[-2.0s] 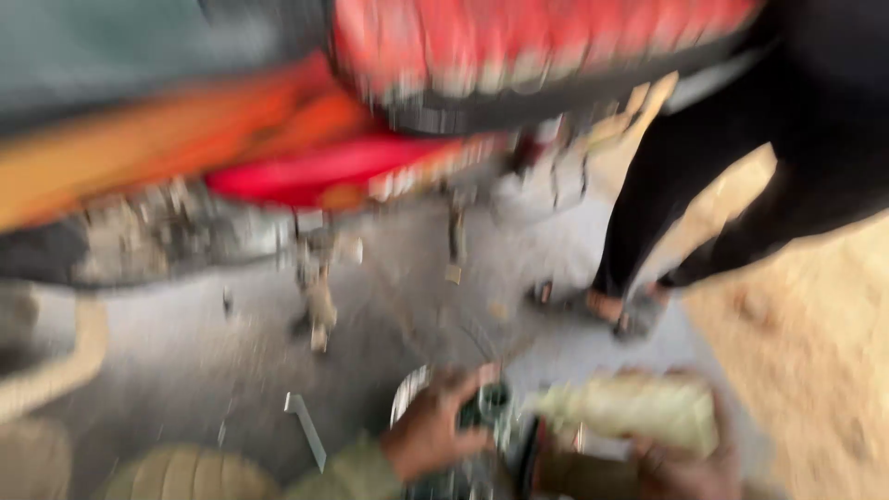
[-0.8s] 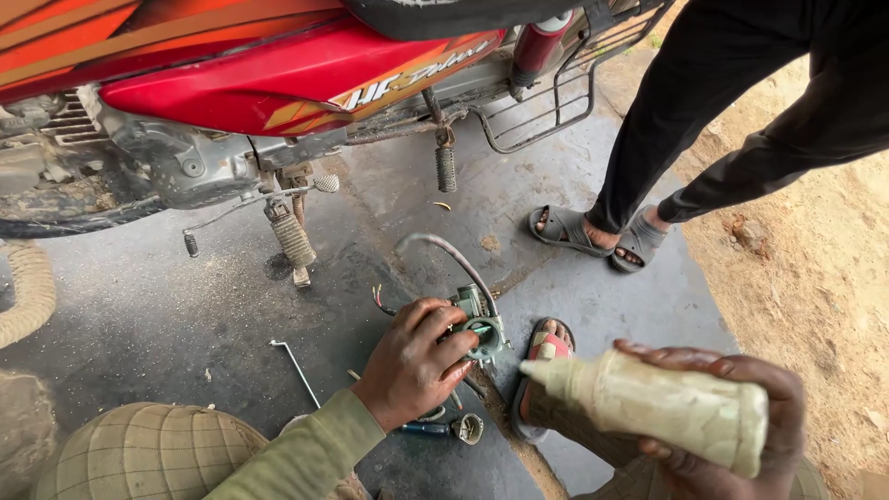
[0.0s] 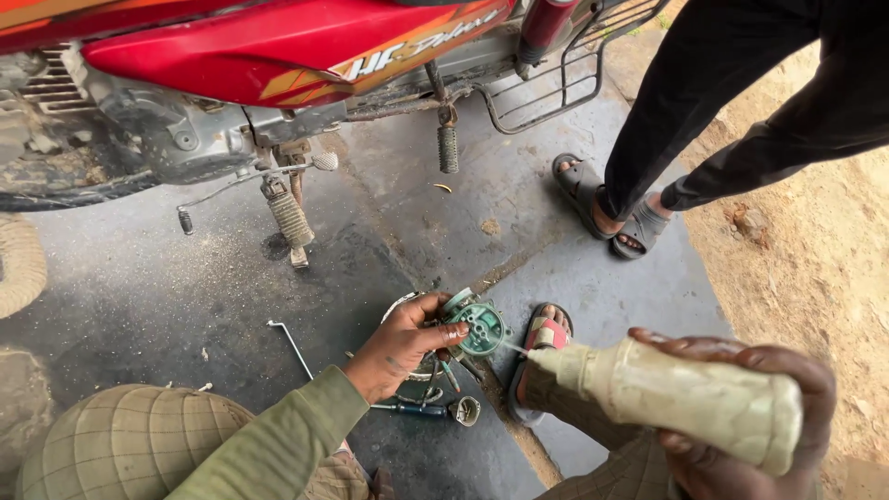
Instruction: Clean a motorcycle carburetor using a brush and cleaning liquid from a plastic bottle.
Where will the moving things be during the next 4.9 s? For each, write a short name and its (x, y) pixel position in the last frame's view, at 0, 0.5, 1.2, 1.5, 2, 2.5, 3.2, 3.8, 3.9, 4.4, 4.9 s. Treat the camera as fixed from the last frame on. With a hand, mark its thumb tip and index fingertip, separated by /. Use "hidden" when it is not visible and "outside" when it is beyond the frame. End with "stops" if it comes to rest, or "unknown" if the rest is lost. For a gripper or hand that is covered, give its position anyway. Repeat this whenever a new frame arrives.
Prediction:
metal carburetor with hose: (472, 326) (466, 318) (468, 319) (466, 313) (469, 304) (469, 305) (463, 314) (451, 323) (449, 323) (471, 311) (476, 339)
off-white plastic squeeze bottle: (681, 396) (690, 407) (678, 423) (660, 420) (663, 425) (667, 420) (680, 415) (689, 410) (693, 394) (673, 393) (673, 402)
left hand: (462, 330)/(468, 312) (449, 308)/(460, 300) (445, 301)/(479, 303) (444, 299)/(469, 295) (448, 304)/(469, 301) (439, 298)/(461, 300) (429, 295)/(468, 315) (420, 289)/(460, 307) (415, 286)/(463, 304) (470, 340)/(472, 292) (462, 361)/(472, 314)
right hand: (678, 421)/(747, 367) (681, 421)/(770, 370) (676, 454)/(759, 378) (660, 458)/(734, 389) (656, 462)/(732, 390) (660, 456)/(738, 383) (665, 455)/(741, 384) (674, 422)/(753, 386) (673, 426)/(745, 380) (667, 429)/(742, 361) (650, 422)/(738, 377)

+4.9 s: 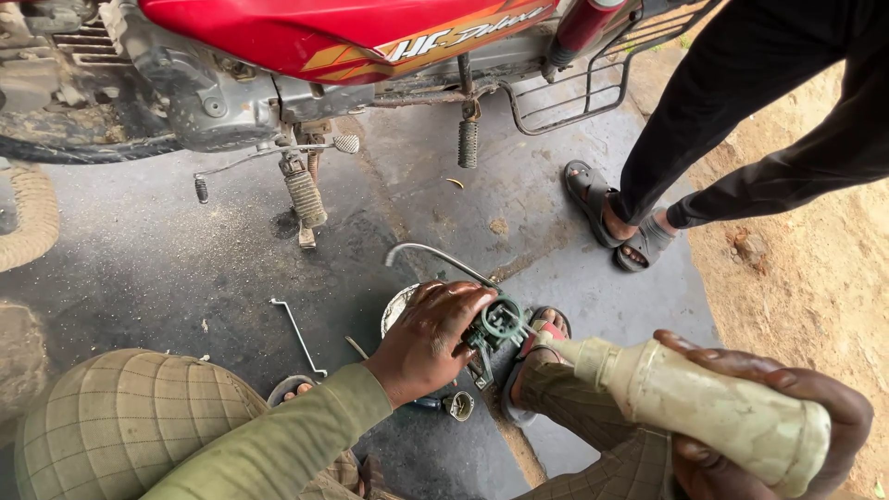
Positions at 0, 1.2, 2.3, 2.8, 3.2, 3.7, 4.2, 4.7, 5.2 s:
metal carburetor with hose: (490, 328) (489, 334) (504, 319) (507, 346) (502, 347) (510, 349) (502, 338) stops
off-white plastic squeeze bottle: (697, 403) (704, 417) (726, 342) (709, 366) (704, 367) (705, 348) (721, 340) (717, 337) (711, 345)
left hand: (473, 349)/(489, 303) (465, 354)/(497, 309) (471, 327)/(512, 297) (480, 364)/(516, 314) (482, 372)/(510, 313) (480, 365)/(518, 317) (474, 346)/(509, 316) (464, 336)/(497, 301) (468, 339)/(502, 307)
right hand: (674, 421)/(766, 383) (685, 423)/(787, 382) (759, 353)/(757, 310) (701, 391)/(755, 347) (687, 389)/(757, 346) (726, 361)/(751, 314) (744, 348)/(758, 306) (735, 343)/(756, 304) (730, 350)/(755, 314)

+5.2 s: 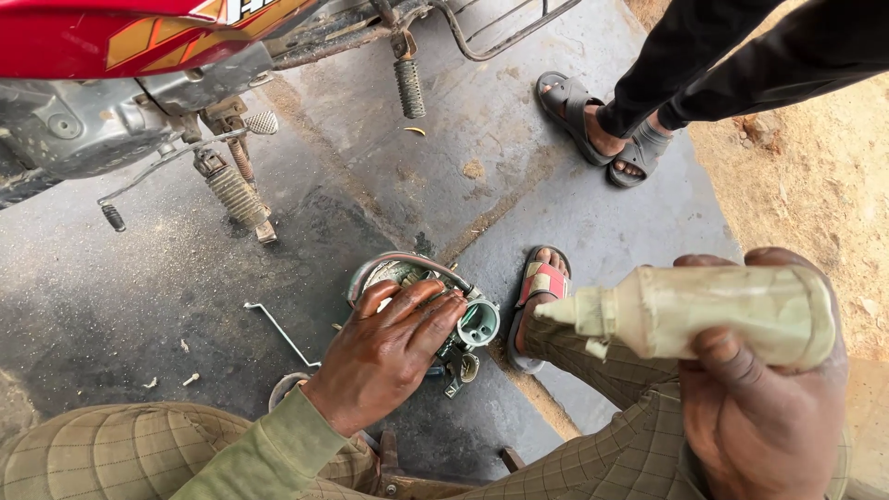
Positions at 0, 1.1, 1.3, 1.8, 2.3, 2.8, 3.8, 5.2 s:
metal carburetor with hose: (463, 325) (470, 336) (476, 339) (495, 339) (499, 337) (484, 317) (450, 252) (455, 242)
off-white plastic squeeze bottle: (702, 314) (719, 330) (770, 276) (762, 271) (765, 277) (744, 285) hidden (515, 271)
left hand: (430, 339)/(458, 299) (435, 363)/(460, 314) (434, 360)/(455, 322) (465, 374)/(477, 350) (474, 381)/(483, 358) (458, 345)/(461, 323) (418, 268)/(452, 234) (429, 267)/(454, 228)
right hand: (723, 324)/(757, 262) (706, 387)/(757, 308) (829, 294)/(781, 261) (844, 267)/(746, 253) (849, 275)/(749, 262) (815, 251)/(714, 245) (506, 263)/(510, 266) (446, 312)/(436, 296)

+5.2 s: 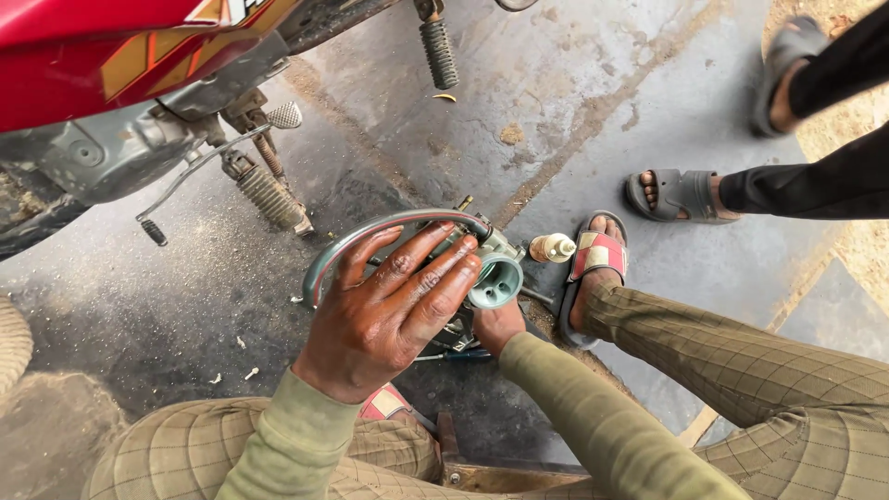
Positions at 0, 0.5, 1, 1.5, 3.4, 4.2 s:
metal carburetor with hose: (479, 271) (482, 284) (515, 309) (586, 348) (439, 310) (432, 295)
orange and teal toothbrush: hidden (509, 324) (643, 262) (648, 241) (599, 327) (521, 369)
left hand: (451, 300)/(476, 257) (444, 310)/(472, 275) (466, 333)/(513, 300) (527, 386)/(557, 370) (384, 299)/(452, 289) (348, 300)/(399, 254)
right hand: (479, 304)/(468, 287) (534, 329)/(525, 320) (629, 318)/(600, 310) (634, 312)/(571, 299) (583, 402)/(589, 382) (546, 435)/(531, 371)

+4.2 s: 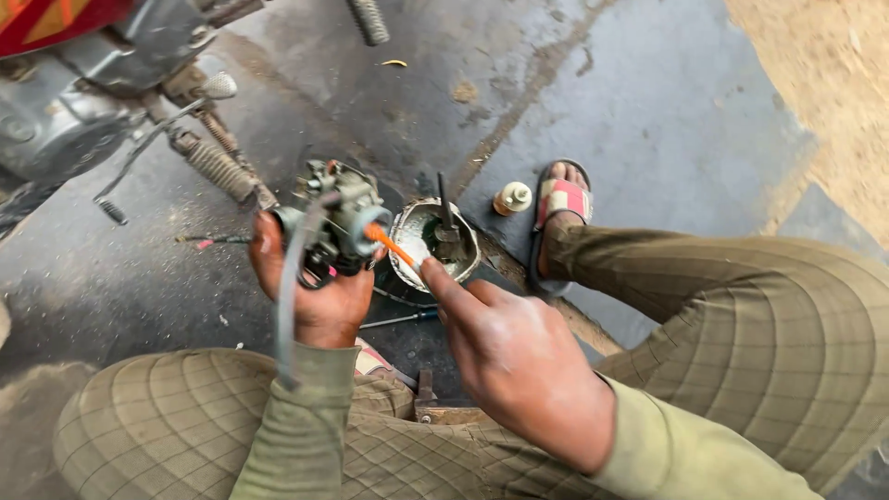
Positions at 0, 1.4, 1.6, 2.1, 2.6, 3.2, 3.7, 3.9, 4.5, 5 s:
metal carburetor with hose: (338, 219) (366, 233) (372, 234) (342, 234) (375, 241) (388, 232) (363, 230) (336, 237) (347, 232) (337, 244)
orange and teal toothbrush: (411, 262) (422, 270) (422, 271) (407, 286) (428, 274) (433, 267) (422, 265) (437, 283) (415, 269) (407, 272)
left hand: (246, 225)/(300, 185) (305, 217)/(336, 212) (308, 222)/(340, 214) (302, 211)/(341, 202) (308, 211)/(344, 204) (335, 207)/(363, 207) (316, 204)/(349, 204) (273, 206)/(332, 204) (292, 206)/(339, 205) (287, 207)/(313, 204)
right hand: (445, 322)/(420, 262) (451, 315)/(426, 268) (452, 317)/(426, 270) (454, 329)/(424, 278) (452, 327)/(430, 279) (456, 320)/(436, 264) (472, 330)/(443, 264) (498, 345)/(456, 285) (466, 333)/(431, 268) (461, 330)/(421, 271)

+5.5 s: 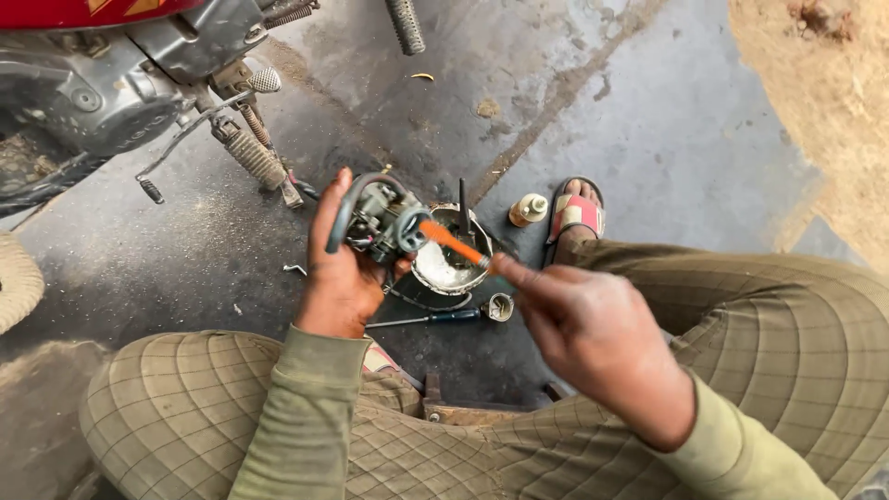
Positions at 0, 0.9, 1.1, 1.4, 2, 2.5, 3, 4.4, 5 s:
metal carburetor with hose: (385, 222) (405, 226) (404, 230) (401, 236) (389, 222) (393, 218) (396, 218) (412, 223) (410, 220)
orange and teal toothbrush: (475, 257) (462, 263) (470, 268) (465, 280) (498, 273) (473, 273) (463, 271) (466, 267) (470, 264)
left hand: (332, 173)/(381, 188) (374, 188)/(405, 207) (370, 188)/(402, 200) (374, 192)/(402, 202) (321, 192)/(397, 181) (322, 193)/(405, 184) (347, 201)/(381, 189) (354, 197)/(391, 192) (355, 191)/(387, 190)
right hand: (526, 301)/(496, 257) (508, 311)/(475, 261) (489, 314)/(464, 282) (490, 315)/(474, 279) (545, 326)/(524, 283) (515, 349)/(493, 291) (506, 332)/(478, 282) (491, 330)/(474, 281) (490, 329)/(476, 277)

